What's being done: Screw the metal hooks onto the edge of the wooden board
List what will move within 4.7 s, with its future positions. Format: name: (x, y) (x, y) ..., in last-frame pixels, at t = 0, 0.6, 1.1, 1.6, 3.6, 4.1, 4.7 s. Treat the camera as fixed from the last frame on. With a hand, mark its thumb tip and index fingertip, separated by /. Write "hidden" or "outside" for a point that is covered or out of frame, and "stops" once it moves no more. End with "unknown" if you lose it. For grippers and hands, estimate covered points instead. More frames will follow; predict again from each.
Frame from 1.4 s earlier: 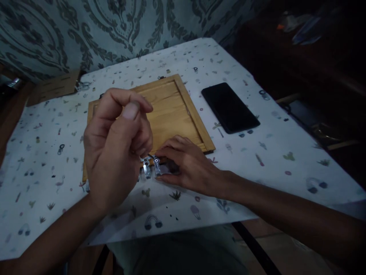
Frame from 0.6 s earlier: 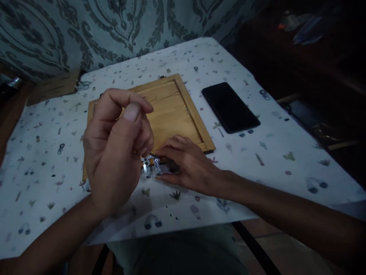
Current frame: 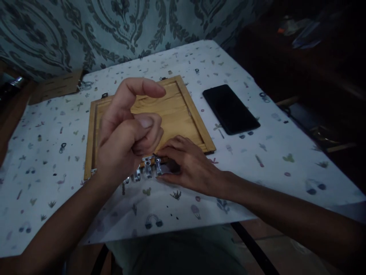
yellow and black screwdriver: (154, 154) hidden hidden (146, 157) (138, 135) (136, 139) (152, 153)
left hand: (159, 119)/(163, 100) (161, 123)/(171, 107) (160, 134)/(178, 111) (141, 112)/(148, 109) (172, 110)/(178, 121) (176, 113)/(188, 125) (143, 97)/(154, 108)

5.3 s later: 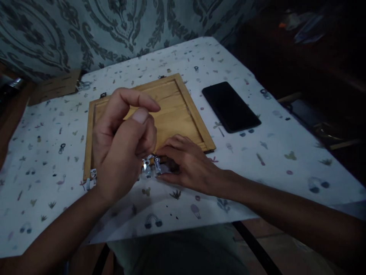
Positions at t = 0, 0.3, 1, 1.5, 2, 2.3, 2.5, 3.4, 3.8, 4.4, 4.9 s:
yellow and black screwdriver: (153, 155) (153, 155) (153, 155) (140, 149) (122, 141) (151, 146) (151, 147) (152, 151) (152, 153) stops
left hand: (150, 106)/(159, 113) (161, 117)/(175, 113) (146, 118)/(159, 109) (154, 121)/(166, 115) (167, 143)/(185, 146) (170, 102)/(173, 112) (159, 101)/(170, 116) (154, 104)/(168, 110) (148, 86)/(148, 126) (145, 114)/(164, 110) (147, 117)/(165, 112)

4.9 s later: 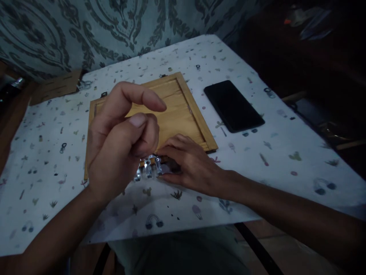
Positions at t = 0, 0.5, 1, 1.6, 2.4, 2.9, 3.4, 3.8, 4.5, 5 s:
left hand: (147, 116)/(166, 111) (147, 119)/(169, 121) (147, 120)/(162, 112) (131, 100)/(138, 103) (146, 112)/(157, 112) (150, 116)/(164, 114) (160, 126)/(180, 117) (163, 113)/(164, 100) (141, 111)/(148, 101) (156, 120)/(161, 108)

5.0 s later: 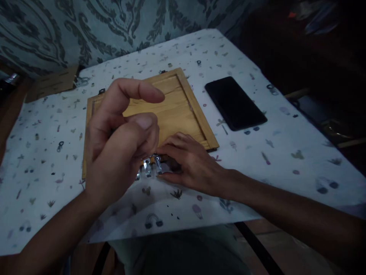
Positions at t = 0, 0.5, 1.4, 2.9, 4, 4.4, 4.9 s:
yellow and black screwdriver: (154, 154) (113, 133) (112, 129) (144, 152) (147, 156) (115, 124) (137, 145)
left hand: (156, 117)/(161, 103) (158, 122)/(172, 112) (159, 114)/(173, 117) (141, 110)/(142, 101) (157, 116)/(168, 110) (163, 95)/(170, 124) (129, 86)/(164, 101)

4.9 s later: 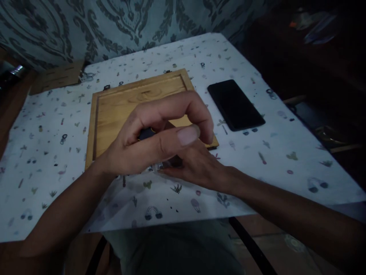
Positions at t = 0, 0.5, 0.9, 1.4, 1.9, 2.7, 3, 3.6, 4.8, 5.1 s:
yellow and black screwdriver: (146, 134) (141, 142) (151, 145) (169, 134) hidden hidden (152, 124) (129, 164) hidden hidden
left hand: (144, 78)/(174, 94) (137, 77)/(148, 102) (150, 80)/(167, 109) (166, 86)/(189, 103) (179, 95)/(198, 108) (186, 91)/(189, 125) (198, 115)/(210, 137) (156, 166)/(144, 150) (161, 166)/(150, 156) (161, 168)/(149, 158)

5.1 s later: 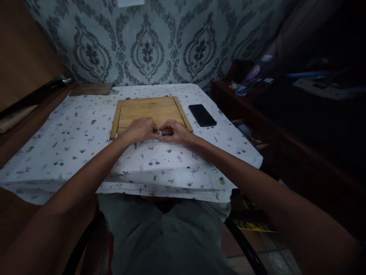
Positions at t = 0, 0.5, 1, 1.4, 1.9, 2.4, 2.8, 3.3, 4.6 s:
yellow and black screwdriver: hidden hidden (139, 129) (155, 131) (154, 133) (157, 131) (193, 108) (176, 97) (161, 100)
right hand: (160, 140)/(159, 132) (159, 129)/(159, 127) (154, 130)/(154, 130) (156, 129)/(157, 128) (163, 129)/(163, 127) (159, 131)/(159, 132) (201, 98)/(201, 98) (181, 95)/(178, 92) (162, 100)/(158, 100)

